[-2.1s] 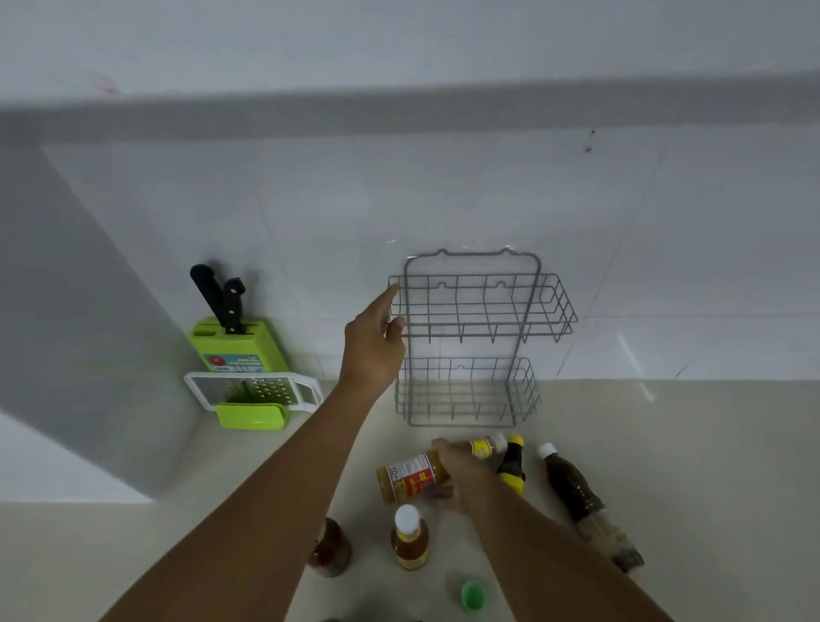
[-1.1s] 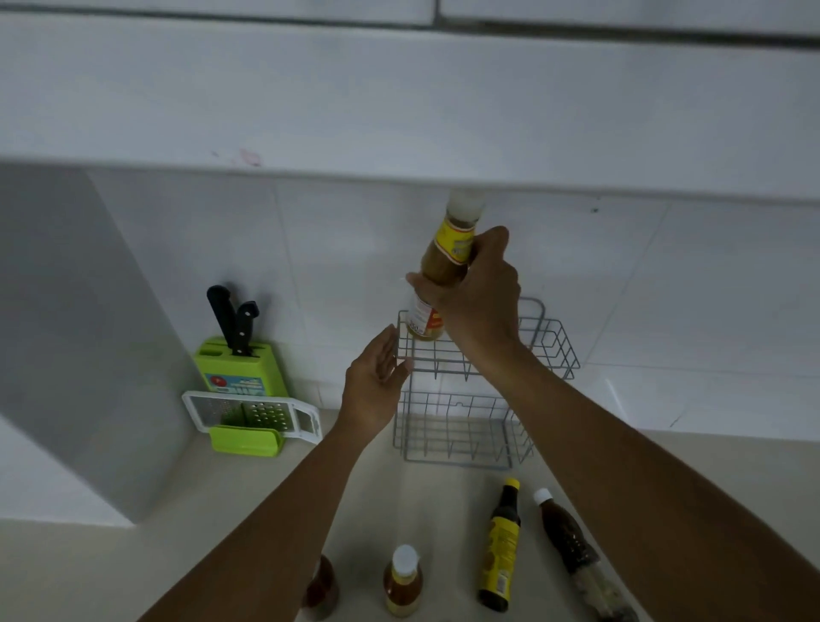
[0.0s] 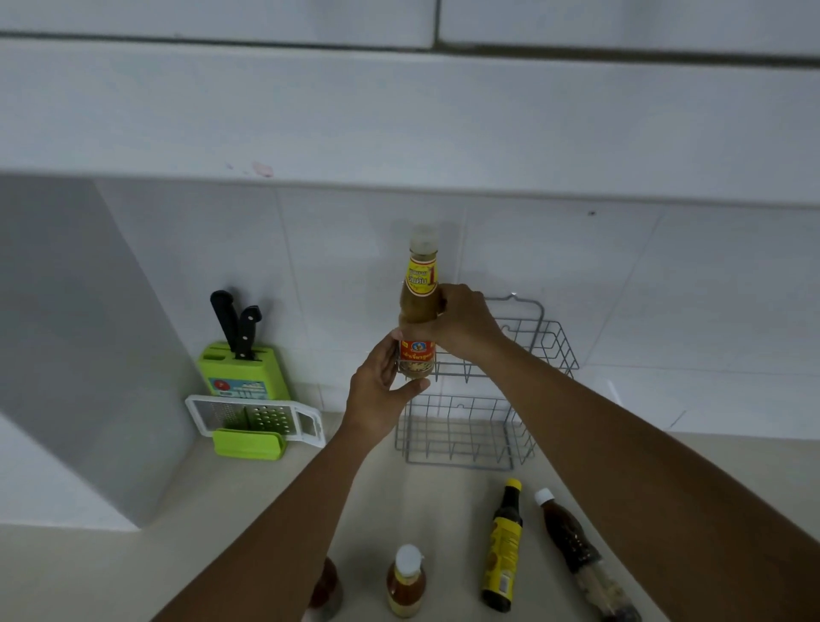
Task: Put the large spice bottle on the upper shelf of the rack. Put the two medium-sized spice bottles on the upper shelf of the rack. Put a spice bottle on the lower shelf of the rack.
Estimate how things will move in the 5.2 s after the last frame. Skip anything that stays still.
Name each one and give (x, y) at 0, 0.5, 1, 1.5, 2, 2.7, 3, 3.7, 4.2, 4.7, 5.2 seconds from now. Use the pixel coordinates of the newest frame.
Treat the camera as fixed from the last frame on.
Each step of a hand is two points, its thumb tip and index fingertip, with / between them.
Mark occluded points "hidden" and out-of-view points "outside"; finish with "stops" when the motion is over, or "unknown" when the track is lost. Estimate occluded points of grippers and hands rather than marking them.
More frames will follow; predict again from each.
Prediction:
dark bottle with yellow cap and label: (504, 546) (504, 546) (504, 546) (521, 544) (549, 440) (494, 312) (487, 324) (461, 326) stops
dark brown bottle with white cap: (583, 559) (583, 559) (583, 559) (582, 555) (610, 430) (529, 319) (517, 323) (492, 324) stops
red sauce bottle with gold lid: (325, 590) (325, 590) (325, 590) (325, 590) (325, 590) (325, 590) (325, 590) (325, 590) (325, 590) (325, 590) (306, 586)
left hand: (424, 388)/(399, 337) (442, 371)/(432, 358) (531, 486)/(523, 462) (529, 554)/(503, 530) (558, 455)/(542, 408) (509, 313)/(481, 283) (508, 326)/(477, 298) (468, 304)/(452, 311) (468, 308)/(454, 275) (311, 532)/(316, 516) (321, 578)/(316, 559)
right hand: (394, 333)/(416, 303) (475, 351)/(483, 323) (584, 503)/(580, 489) (585, 583)/(596, 561) (593, 458)/(596, 428) (523, 353)/(524, 315) (516, 361)/(510, 322) (492, 346)/(492, 321) (509, 344)/(523, 304) (513, 584)/(483, 563) (484, 610)/(463, 572)

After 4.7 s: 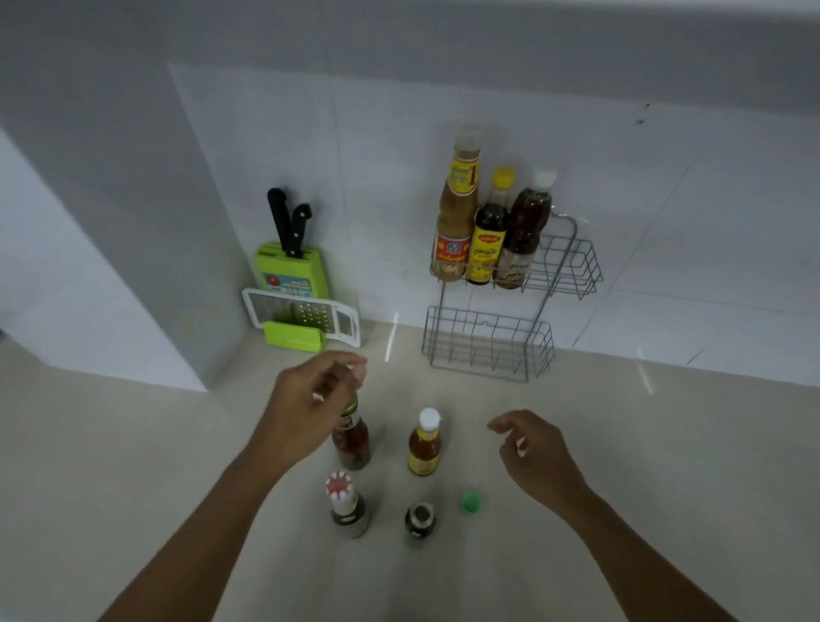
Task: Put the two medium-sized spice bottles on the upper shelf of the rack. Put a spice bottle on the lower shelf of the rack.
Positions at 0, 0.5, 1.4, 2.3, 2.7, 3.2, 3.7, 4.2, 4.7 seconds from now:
red sauce bottle with gold lid: (350, 436) (343, 429) (412, 306) (440, 325) (465, 318) (461, 304) (441, 313) stops
left hand: (352, 376)/(357, 365) (355, 426)/(352, 412) (448, 309)/(436, 265) (462, 328)/(455, 302) (456, 366)/(448, 285) (419, 367)/(423, 341) (421, 363)/(426, 346) (417, 366)/(424, 342) (418, 365)/(418, 342)
right hand: (514, 452)/(490, 431) (487, 462)/(472, 430) (455, 243)/(462, 265) (469, 272)/(465, 291) (464, 306)/(480, 298) (463, 312)/(476, 302) (442, 310)/(452, 303) (436, 305)/(438, 301) (432, 315)/(445, 300)

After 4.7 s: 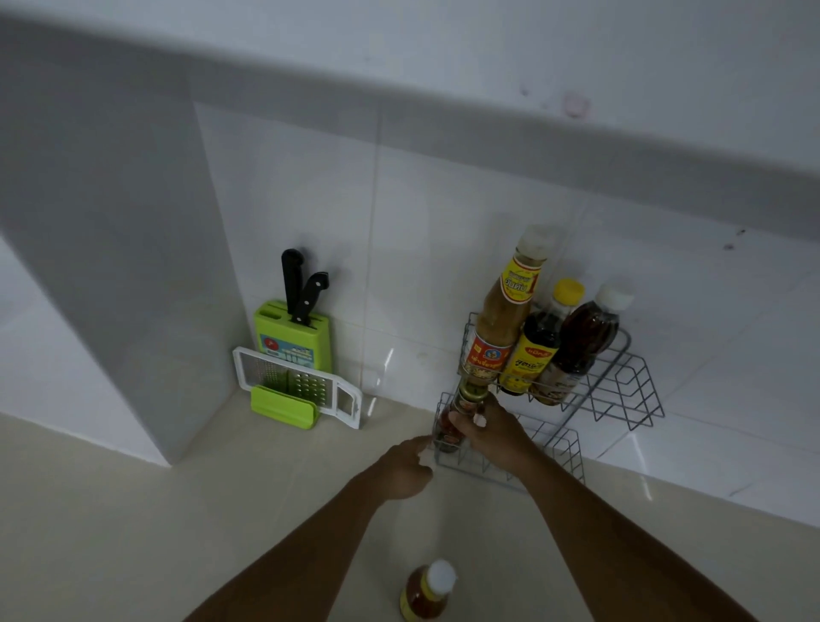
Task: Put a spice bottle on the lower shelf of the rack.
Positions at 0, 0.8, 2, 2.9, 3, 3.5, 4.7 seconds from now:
orange sauce bottle with white cap: (427, 591) (424, 584) (441, 536) (469, 478) (499, 476) (523, 438) (485, 432)
left hand: (427, 473)/(428, 437) (394, 601)/(418, 536) (463, 595)/(462, 570) (499, 528)/(491, 468) (506, 541)/(491, 466) (430, 465)/(430, 425) (468, 421)/(457, 392)
right hand: (452, 415)/(466, 394) (435, 596)/(437, 565) (516, 482)/(535, 527) (476, 454)/(492, 484) (470, 475)/(482, 484) (517, 433)/(532, 429) (484, 435)/(492, 417)

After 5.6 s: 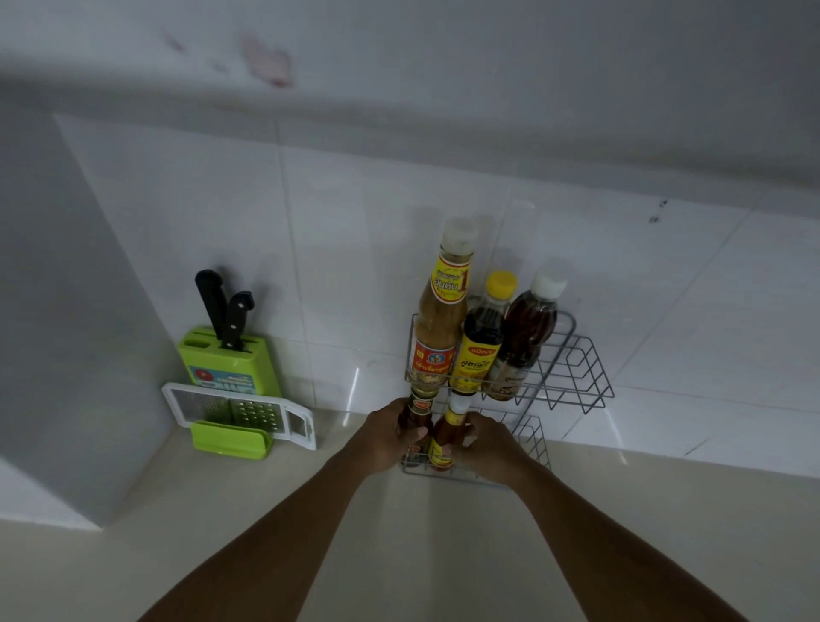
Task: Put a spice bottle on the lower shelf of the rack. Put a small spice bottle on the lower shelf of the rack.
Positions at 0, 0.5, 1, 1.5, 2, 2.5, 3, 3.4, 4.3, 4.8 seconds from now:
small dark bottle with green label: outside outside outside outside outside outside outside outside (487, 440) (474, 449)
green bottle cap: outside outside outside outside outside outside outside outside (502, 426) (484, 429)
left hand: (424, 430)/(416, 405) (398, 489)/(421, 447) outside outside outside outside outside outside/(568, 577) (404, 469)/(397, 434) (400, 472)/(400, 433)
right hand: (445, 449)/(456, 421) (489, 568)/(461, 545) outside outside outside outside outside (620, 557)/(576, 580) (489, 444)/(493, 425) (473, 453)/(482, 434)

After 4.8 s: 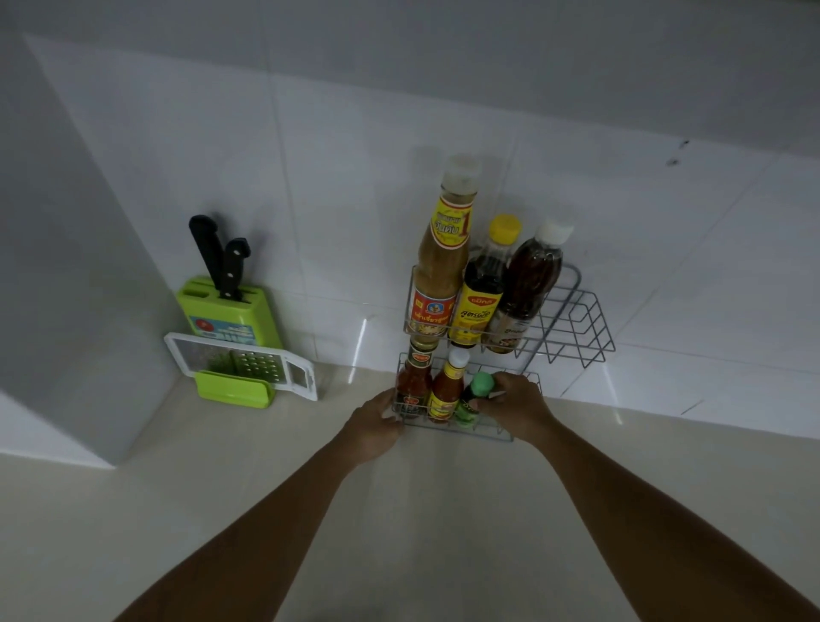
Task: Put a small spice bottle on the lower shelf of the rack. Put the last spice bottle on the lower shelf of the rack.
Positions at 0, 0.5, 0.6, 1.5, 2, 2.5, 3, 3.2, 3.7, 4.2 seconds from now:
dark bottle with red and white cap: outside outside outside outside outside (469, 621) (530, 529) (557, 442) (518, 397) (505, 397)
left hand: (399, 422)/(399, 386) (292, 525)/(336, 485) (233, 620)/(300, 564) outside outside/(432, 585) (472, 621)/(467, 558) (492, 587)/(493, 516) (438, 489)/(435, 443) (420, 412)/(404, 384) (413, 415)/(401, 382)
right hand: (471, 406)/(480, 389) (492, 449)/(497, 424) (481, 481)/(478, 457) outside (539, 561)/(547, 611) (570, 553)/(574, 621) (527, 517)/(532, 518) (554, 433)/(562, 443) (516, 395)/(522, 385) (499, 390)/(509, 384)

